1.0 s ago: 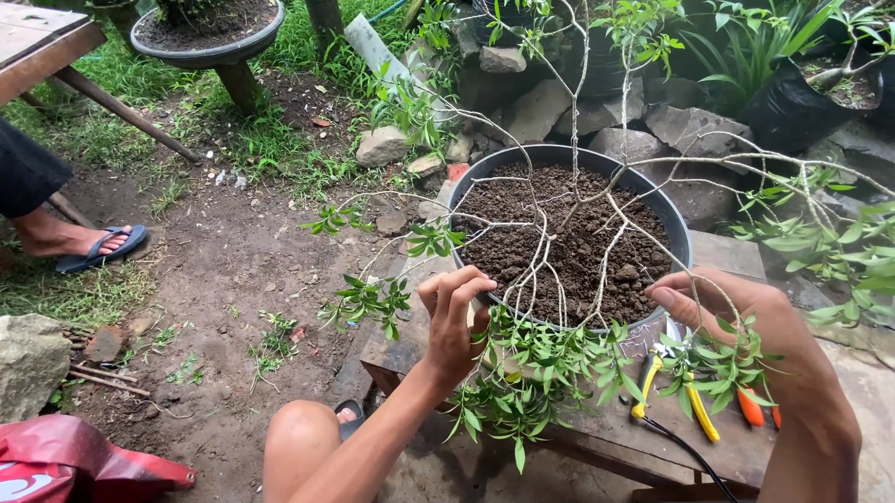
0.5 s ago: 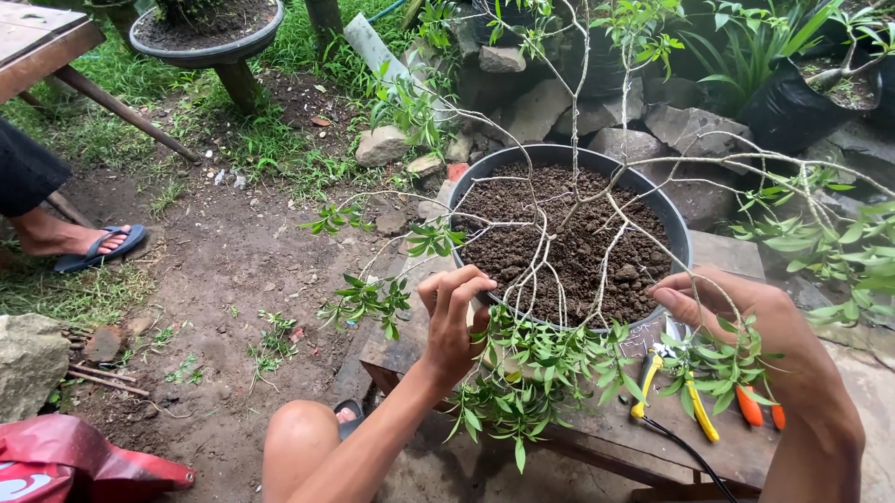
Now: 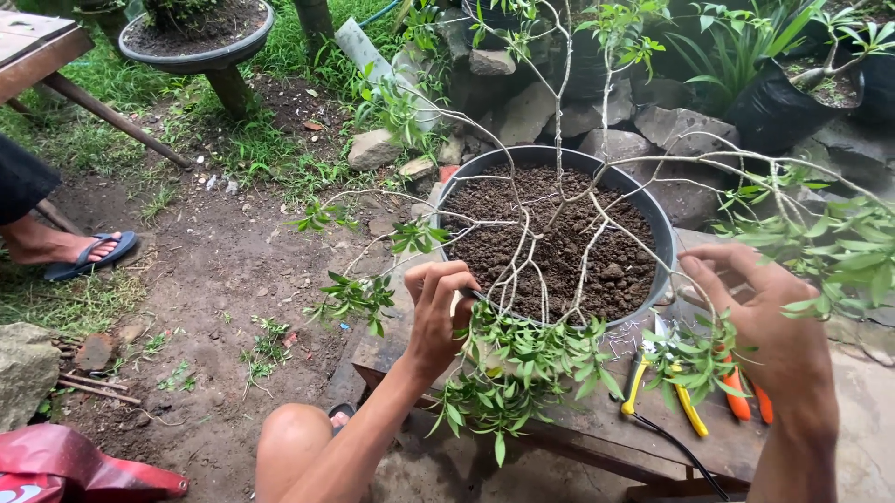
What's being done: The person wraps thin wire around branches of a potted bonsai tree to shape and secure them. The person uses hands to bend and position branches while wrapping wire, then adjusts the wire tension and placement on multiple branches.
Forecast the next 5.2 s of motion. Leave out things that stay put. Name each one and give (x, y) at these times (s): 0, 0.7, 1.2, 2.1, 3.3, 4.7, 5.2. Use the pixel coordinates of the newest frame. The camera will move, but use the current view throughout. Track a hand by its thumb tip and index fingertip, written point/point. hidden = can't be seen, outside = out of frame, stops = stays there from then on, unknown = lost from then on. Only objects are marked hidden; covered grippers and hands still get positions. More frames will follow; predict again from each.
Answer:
bonsai tree in a gray pot: (555, 228) (555, 226) (577, 225) (565, 228) (574, 227) (577, 228) (581, 229)
left hand: (469, 296)/(476, 287) (414, 281)/(422, 272) (593, 188)/(596, 174) (615, 156)/(614, 143) (621, 180)/(600, 170) (613, 162)/(594, 160) (610, 158)/(600, 163)
right hand: (686, 272)/(680, 259) (665, 217)/(664, 205) (681, 170)/(677, 169) (676, 189)/(668, 179) (659, 220)/(655, 204) (644, 220)/(642, 208) (660, 214)/(643, 197)

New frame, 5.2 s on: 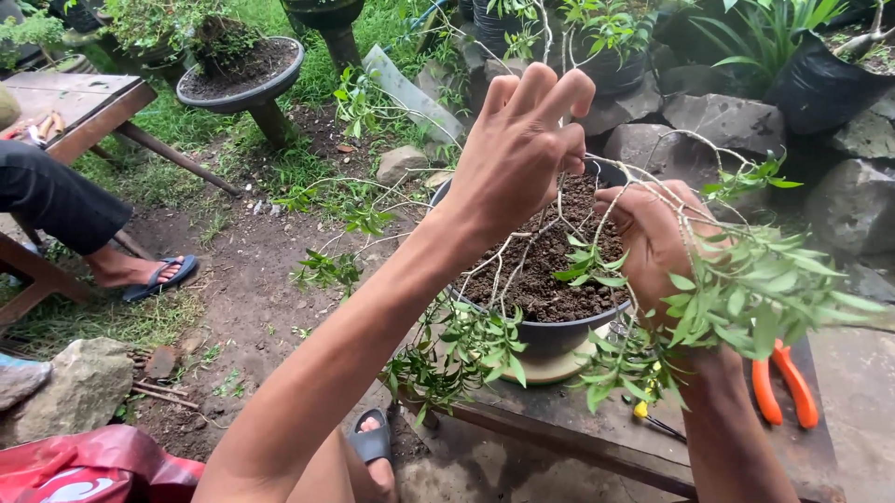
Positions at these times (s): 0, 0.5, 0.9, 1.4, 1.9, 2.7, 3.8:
right hand: (616, 208)/(599, 192) (608, 175)/(610, 174) (596, 177)/(599, 160) (592, 162)/(611, 155) (602, 146)/(602, 139) (626, 144)/(614, 126) (645, 169)/(629, 136)

